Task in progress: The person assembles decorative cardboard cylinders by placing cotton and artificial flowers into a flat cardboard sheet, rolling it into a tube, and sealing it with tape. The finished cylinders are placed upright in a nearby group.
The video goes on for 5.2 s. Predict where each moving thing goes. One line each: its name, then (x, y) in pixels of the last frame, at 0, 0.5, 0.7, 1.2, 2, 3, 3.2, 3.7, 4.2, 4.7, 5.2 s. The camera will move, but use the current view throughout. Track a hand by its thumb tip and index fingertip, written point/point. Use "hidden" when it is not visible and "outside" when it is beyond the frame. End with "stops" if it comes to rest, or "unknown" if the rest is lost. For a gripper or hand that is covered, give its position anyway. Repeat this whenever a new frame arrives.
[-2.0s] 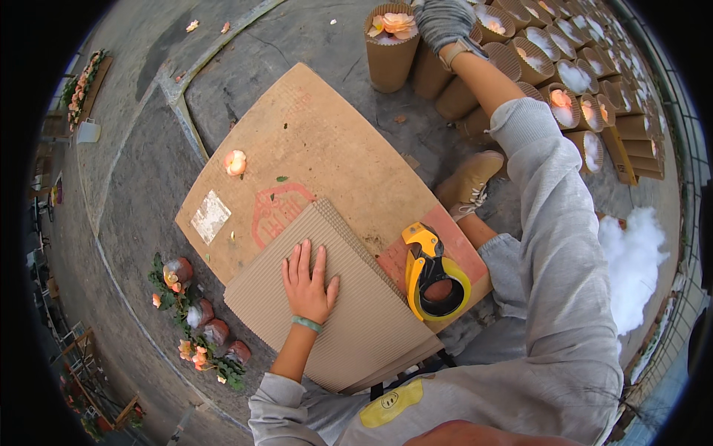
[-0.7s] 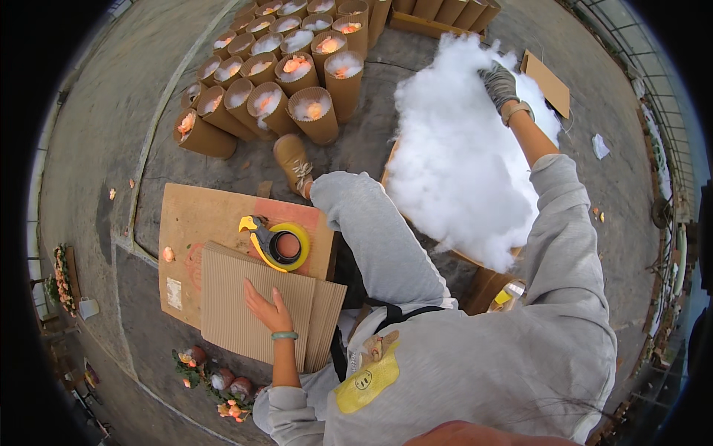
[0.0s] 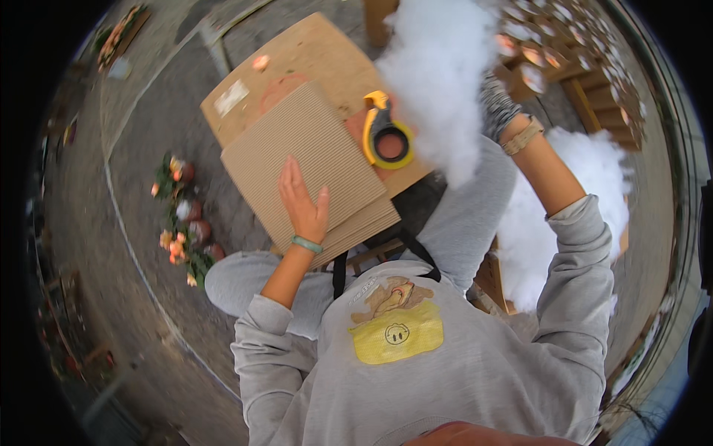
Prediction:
white cotton wad: (440, 78) (295, 181) (297, 180) (298, 179) (287, 171) (292, 175) (276, 162) stops
left hand: (325, 188)/(295, 160) (306, 190)/(301, 169) (295, 166)/(296, 157) (298, 151)/(276, 148) (304, 182)/(288, 156) (284, 202)/(277, 199) (272, 191)/(254, 186) (291, 190)/(258, 176) (284, 161)/(260, 144) (250, 249)/(241, 268) (226, 251)/(228, 251)
right hand: (420, 49)/(441, 25) (307, 173)/(306, 137) (317, 190)/(310, 166) (481, 165)/(476, 150) (310, 195)/(292, 178) (335, 178)/(329, 166) (324, 148)/(324, 139) (309, 123)/(304, 99) (302, 96)/(300, 95) (268, 227)/(284, 215) (249, 231)/(254, 212)

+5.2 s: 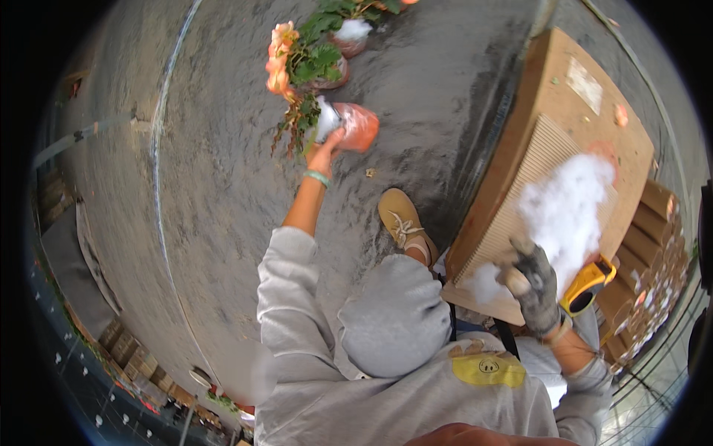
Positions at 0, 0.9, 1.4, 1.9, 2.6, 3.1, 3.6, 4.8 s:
yellow tape dispenser: (587, 287) (587, 287) (587, 287) (587, 287) (587, 287) (584, 272) (596, 293) (597, 304)
corrugated cardboard sheet: (533, 217) (533, 217) (533, 217) (527, 216) (545, 228) (540, 222) (536, 223) (524, 231)
potted plant with peach flowers: (325, 120) (583, 310) (585, 277) (590, 265) (586, 286) (587, 276) (584, 279) (566, 273)
left hand: (341, 132)/(332, 125) (490, 181)/(542, 183) (563, 276)/(599, 263) (563, 251)/(598, 241) (558, 270)/(594, 259) (559, 264)/(588, 254) (563, 268)/(591, 241) (550, 279)/(555, 242)
right hand: (515, 282)/(513, 239) (571, 309)/(602, 265) (581, 267)/(603, 247) (499, 280)/(500, 266) (551, 294)/(563, 281) (562, 273)/(576, 274) (606, 305)/(605, 287) (556, 278)/(567, 254)

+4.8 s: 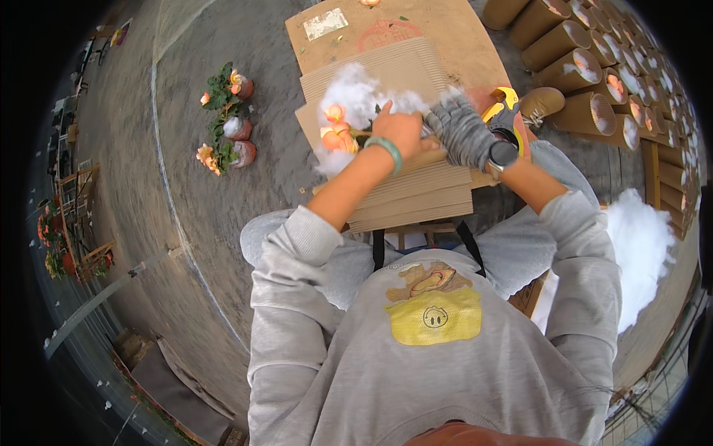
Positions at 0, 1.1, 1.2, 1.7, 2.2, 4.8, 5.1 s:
yellow tape dispenser: (506, 120) (506, 120) (506, 120) (506, 120) (506, 120) (502, 124) (448, 125)
corrugated cardboard sheet: (381, 139) hidden hidden (384, 192) (381, 195) (377, 132) (370, 144)
white cotton wad: (359, 103) (367, 140) (371, 136) (395, 167) (390, 171) hidden hidden
left hand: (433, 150)/(414, 122) (378, 121)/(369, 114) (387, 115)/(379, 110) (393, 162)/(404, 146) (395, 186)/(420, 154) (403, 147)/(396, 101) (403, 147)/(397, 106)

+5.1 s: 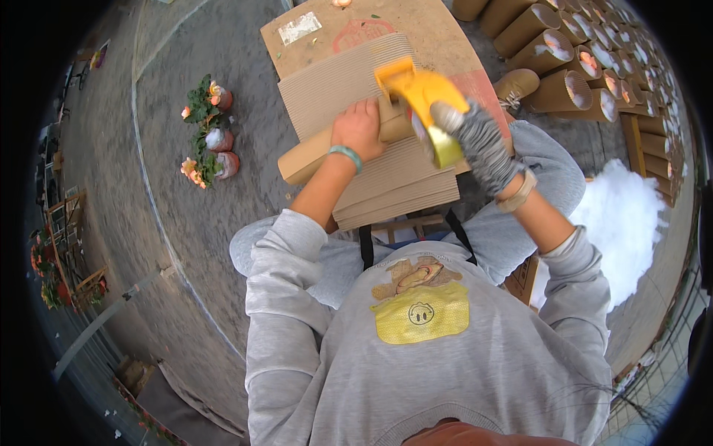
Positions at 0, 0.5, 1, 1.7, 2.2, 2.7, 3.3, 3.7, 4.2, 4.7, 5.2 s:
yellow tape dispenser: (426, 107) (430, 176) (458, 170) (477, 101) (466, 107) stops
corrugated cardboard sheet: (351, 140) (358, 124) (365, 138) (371, 143) (526, 28) (490, 12) stops
potted plant with peach flowers: hidden hidden hidden hidden (529, 40) (495, 8) hidden hidden hidden hidden hidden
white cotton wad: hidden hidden hidden hidden (559, 42) (502, 0) outside outside outside outside hidden
white cotton wad: hidden hidden hidden hidden hidden hidden hidden (630, 208) (670, 205) (617, 208) (566, 103)
left hand: (384, 140)/(374, 100) (380, 134)/(371, 95) (391, 149)/(384, 118) (383, 118)/(387, 106) (460, 30)/(458, 34) (402, 115)/(399, 82) (391, 98)/(390, 66) (402, 141)/(397, 107) (412, 150)/(409, 116) (385, 164)/(376, 135) (390, 156)/(367, 124)
right hand: (441, 124)/(435, 113) (447, 187)/(428, 185) (473, 170)/(450, 165) (458, 141)/(472, 129) (547, 58)/(541, 50) (501, 3)/(497, 9) (658, 127)/(667, 135) (601, 192)/(625, 188) (677, 213)/(676, 215) (628, 229)/(627, 233) (581, 106)/(564, 91)

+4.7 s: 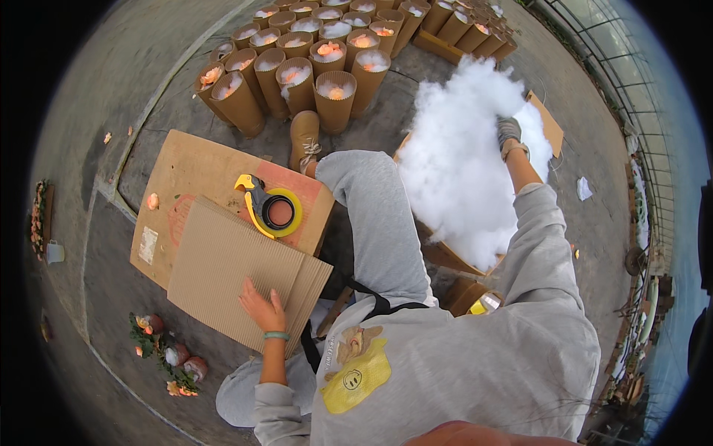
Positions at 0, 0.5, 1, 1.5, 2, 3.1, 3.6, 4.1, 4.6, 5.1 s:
white cotton wad: (470, 111) (305, 127) (233, 259) (240, 283) (237, 279) (240, 284) (232, 272) (228, 284) (225, 289) (207, 277)
left hand: (271, 290)/(246, 278) (259, 289)/(226, 284) (249, 303)/(230, 299) (235, 279)/(213, 270) (233, 268)/(203, 261) (232, 284)/(217, 276) (262, 307)/(244, 297) (225, 289)/(198, 287) (225, 278)/(202, 277) (200, 335)/(198, 343)
right hand: (494, 114)/(498, 116) (319, 111)/(303, 115) (232, 225)/(224, 228) (210, 263)/(202, 231) (210, 231)/(206, 221) (236, 257)/(225, 247) (255, 299)/(238, 292) (222, 245)/(209, 228) (229, 238)/(220, 222) (242, 200)/(232, 191)

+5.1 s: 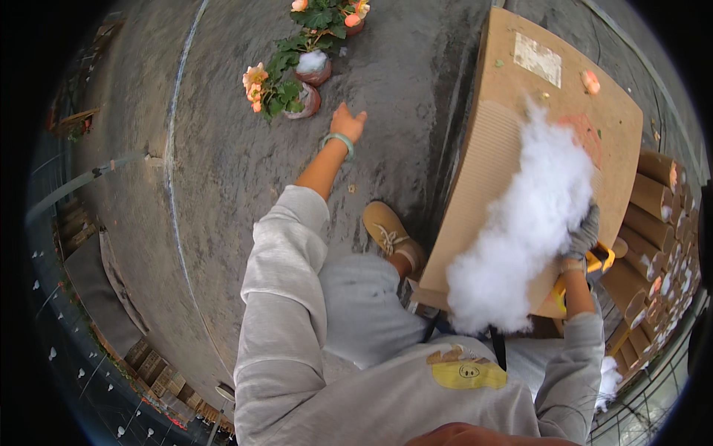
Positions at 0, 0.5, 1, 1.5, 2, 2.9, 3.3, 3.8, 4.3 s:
yellow tape dispenser: (586, 273) (586, 273) (586, 273) (586, 273) (586, 273) (586, 273) (586, 273) (590, 273) (538, 349)
corrugated cardboard sheet: (501, 212) (501, 212) (501, 212) (501, 212) (501, 212) (508, 211) (514, 204) (507, 207) (512, 192)
potted plant with peach flowers: (336, 16) (339, 17) (408, 9) (596, 445) (542, 309) (558, 293) (559, 285) (551, 282) (556, 261)
left hand: (367, 107)/(344, 99) (367, 16)/(354, 24) (416, 21)/(410, 23) (573, 302)/(588, 258) (514, 358)/(546, 333) (540, 265)/(567, 243) (525, 263)/(565, 238) (527, 260)/(561, 226) (534, 249)/(561, 208)
right hand: (573, 208)/(583, 194) (545, 147)/(543, 115) (570, 204)/(582, 188) (587, 343)/(608, 269) (539, 287)/(567, 248) (547, 279)/(554, 275) (554, 271)/(562, 266) (593, 283)/(591, 266) (542, 365)/(542, 345)

